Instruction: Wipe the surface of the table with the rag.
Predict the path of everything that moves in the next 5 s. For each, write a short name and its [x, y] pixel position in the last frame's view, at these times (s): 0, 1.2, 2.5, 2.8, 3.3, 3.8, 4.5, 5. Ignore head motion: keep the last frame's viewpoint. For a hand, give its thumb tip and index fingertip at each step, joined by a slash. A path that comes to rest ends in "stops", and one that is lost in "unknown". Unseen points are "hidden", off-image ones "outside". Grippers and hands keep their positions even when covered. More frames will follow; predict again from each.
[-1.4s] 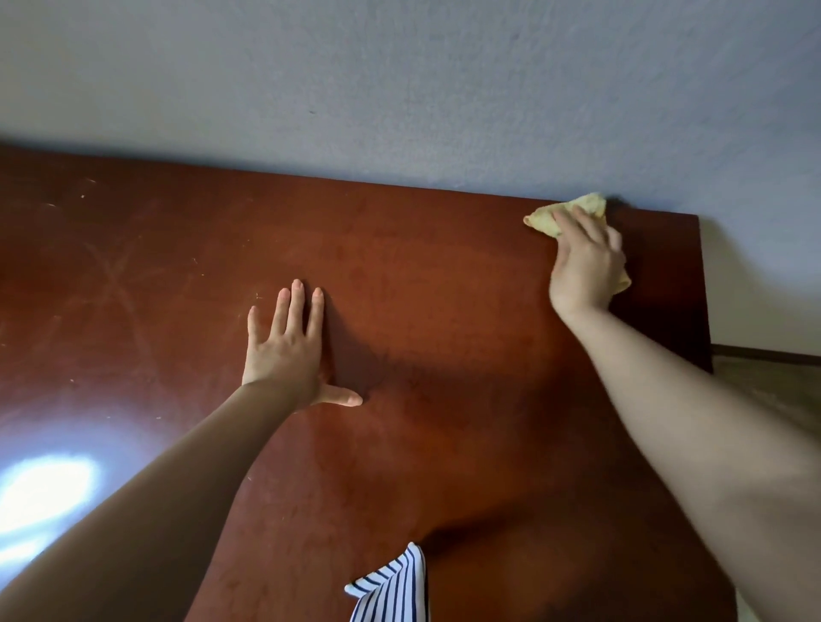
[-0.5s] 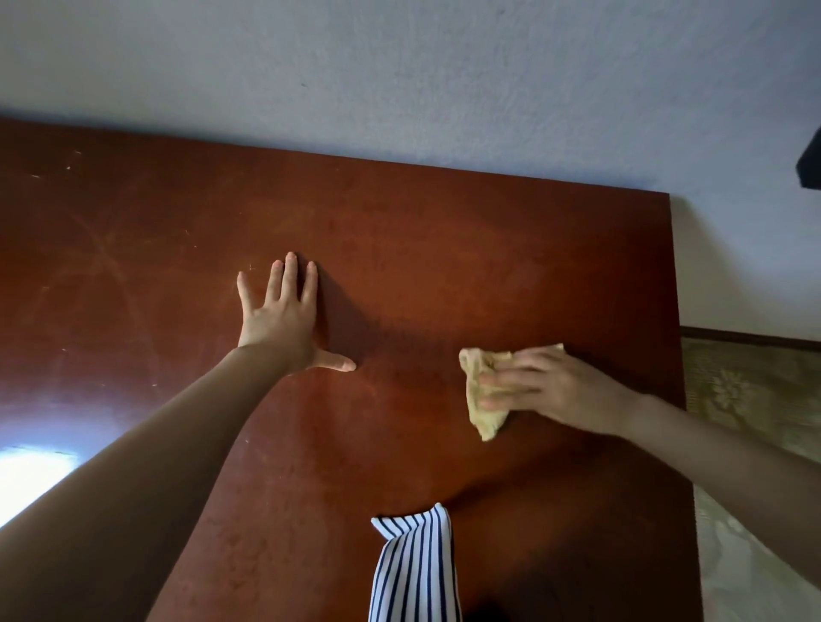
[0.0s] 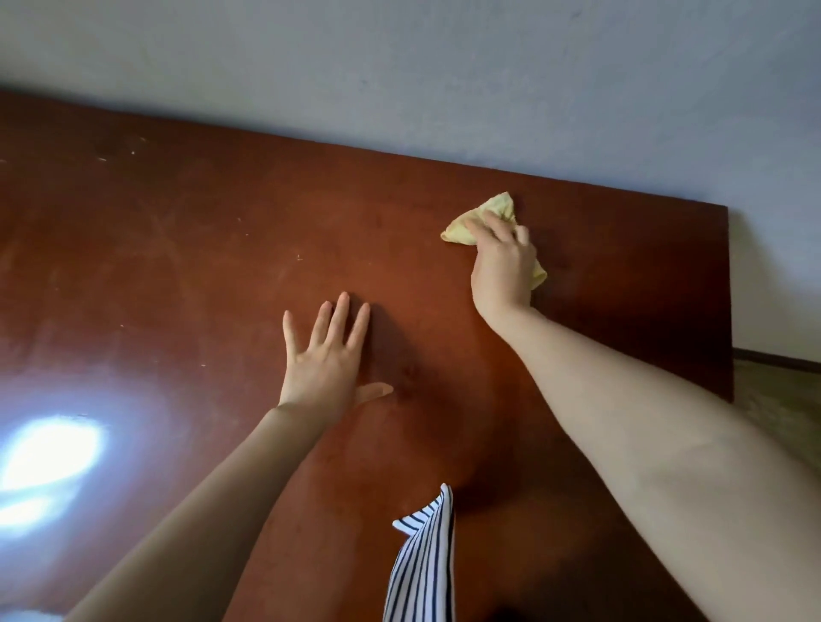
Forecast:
yellow rag: [494, 233] [586, 299] [599, 464] [598, 409] outside outside outside [727, 419]
left hand: [395, 380]/[362, 295] [423, 506]/[378, 384] [430, 612]/[382, 486] outside/[364, 543] outside/[370, 551] outside/[376, 566] outside/[434, 540] outside/[436, 538]
right hand: [495, 246]/[468, 216] [592, 317]/[566, 295] [626, 479]/[581, 476] [596, 424]/[565, 400] outside outside outside [733, 436]/[713, 410]

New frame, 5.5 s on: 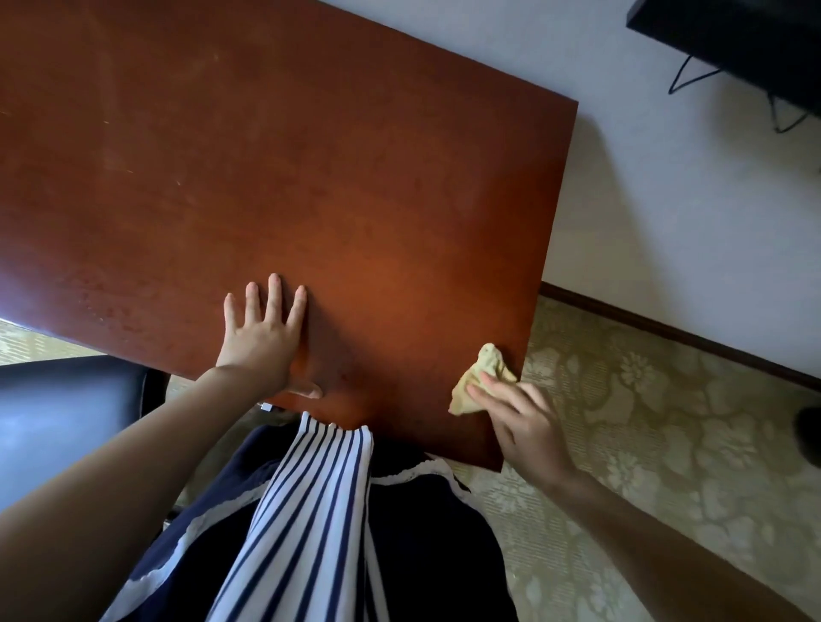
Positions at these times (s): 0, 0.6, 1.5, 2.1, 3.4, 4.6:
yellow rag: [490, 383] [480, 282] [432, 390] [447, 237] [203, 208] [256, 294]
left hand: [327, 393]/[297, 281] [322, 393]/[299, 278] [325, 384]/[294, 279] [279, 407]/[227, 317] [111, 334]/[21, 251] [84, 362]/[43, 262]
right hand: [496, 406]/[474, 383] [506, 286]/[465, 282] [443, 409]/[406, 397] [464, 249]/[431, 229] [225, 216]/[187, 213] [274, 309]/[233, 289]

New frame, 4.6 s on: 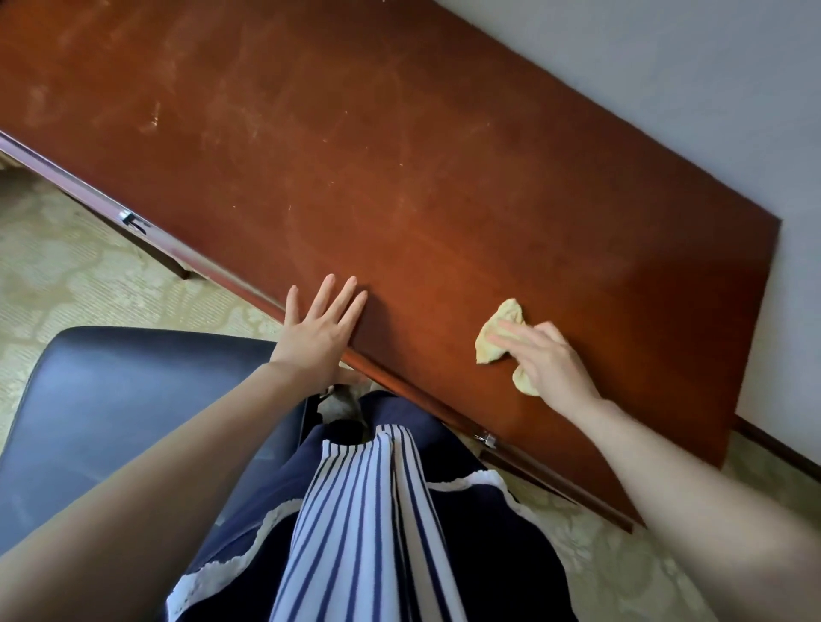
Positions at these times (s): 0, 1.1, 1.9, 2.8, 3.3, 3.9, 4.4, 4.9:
yellow rag: [509, 344] [538, 423] [530, 323] [566, 288] [555, 190] [492, 315] [509, 282] [508, 311]
left hand: [369, 373]/[361, 282] [419, 354]/[420, 290] [421, 342]/[424, 293] [437, 332]/[448, 249] [435, 328]/[447, 244] [443, 298]/[433, 258] [501, 263]/[477, 246] [502, 277]/[494, 243]
right hand: [519, 360]/[492, 335] [558, 446]/[528, 415] [518, 337]/[509, 306] [592, 305]/[552, 286] [548, 200]/[535, 165] [467, 326]/[455, 321] [533, 259]/[524, 247] [537, 284]/[519, 274]

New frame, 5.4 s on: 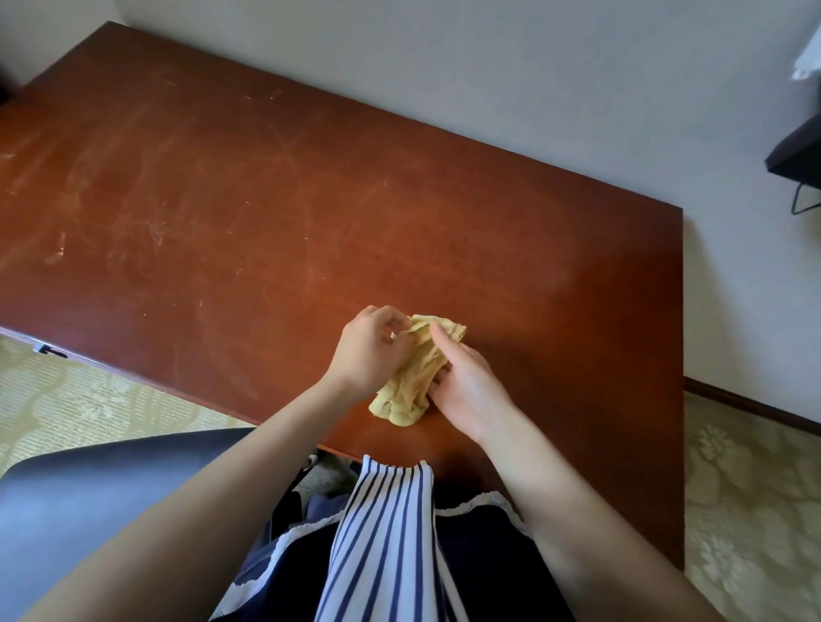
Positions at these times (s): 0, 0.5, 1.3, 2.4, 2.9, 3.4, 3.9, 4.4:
yellow rag: [417, 367] [484, 317] [423, 350] [468, 298] [466, 276] [420, 206] [400, 333] [519, 255]
left hand: [411, 330]/[409, 325] [367, 314]/[372, 311] [408, 342]/[410, 314] [391, 308]/[394, 286] [401, 331]/[394, 277] [367, 313]/[358, 268] [347, 300]/[345, 258] [430, 293]/[405, 220]
right hand: [425, 323]/[407, 325] [523, 274]/[514, 258] [441, 316]/[437, 315] [456, 335]/[452, 304] [449, 291]/[444, 260] [400, 214]/[398, 192] [386, 354]/[368, 331] [507, 278]/[498, 245]

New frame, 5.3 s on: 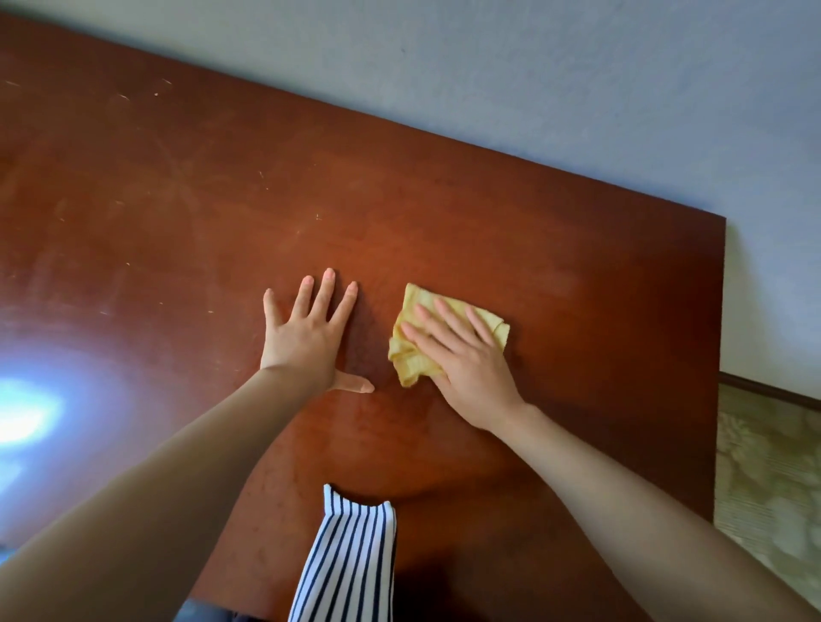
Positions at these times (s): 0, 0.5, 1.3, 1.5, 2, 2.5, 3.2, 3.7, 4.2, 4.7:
yellow rag: [441, 333] [553, 299] [420, 172] [391, 228] [384, 278] [389, 127] [355, 281] [492, 239] [512, 168] [448, 277]
left hand: [378, 384]/[351, 275] [383, 386]/[354, 273] [363, 355]/[347, 263] [335, 336]/[320, 257] [329, 369]/[294, 254] [324, 380]/[306, 276] [324, 366]/[276, 248] [324, 378]/[327, 259] [328, 373]/[329, 253] [331, 373]/[328, 257]
right hand: [427, 363]/[406, 321] [551, 330]/[527, 294] [396, 192]/[388, 164] [377, 258]/[355, 227] [413, 288]/[353, 284] [386, 142]/[363, 113] [354, 313]/[317, 285] [479, 265]/[469, 232] [487, 176]/[487, 151] [427, 305]/[408, 271]

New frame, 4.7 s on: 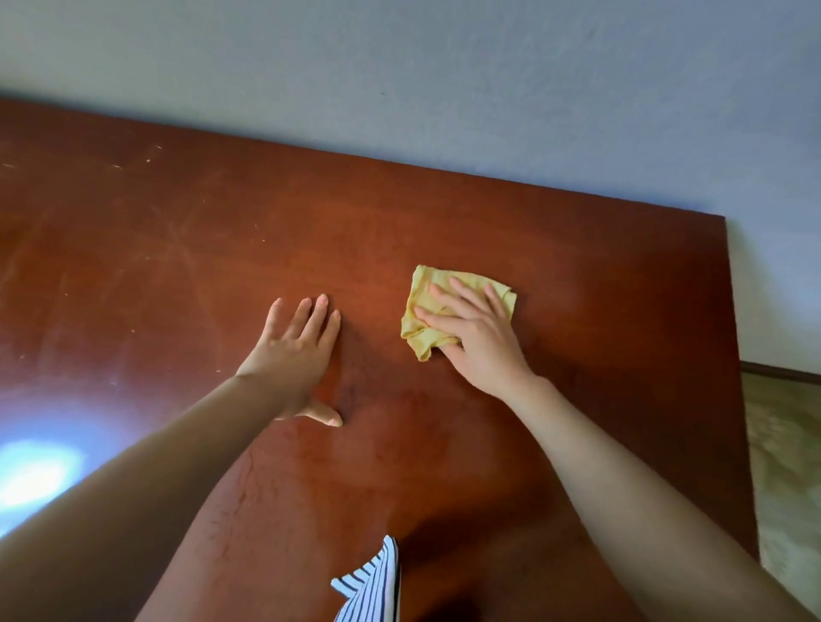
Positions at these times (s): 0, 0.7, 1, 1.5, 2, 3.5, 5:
yellow rag: [454, 309] [614, 241] [585, 216] [484, 349] [468, 390] [449, 465] [370, 570]
left hand: [346, 421]/[332, 303] [386, 409]/[329, 304] [387, 405]/[330, 300] [385, 406]/[332, 302] [389, 410]/[335, 305] [381, 477]/[348, 370] [313, 598]/[267, 504]
right hand: [436, 339]/[413, 308] [596, 250]/[593, 226] [554, 219]/[553, 196] [457, 374]/[442, 350] [468, 409]/[446, 378] [452, 477]/[419, 461] [367, 579]/[338, 563]

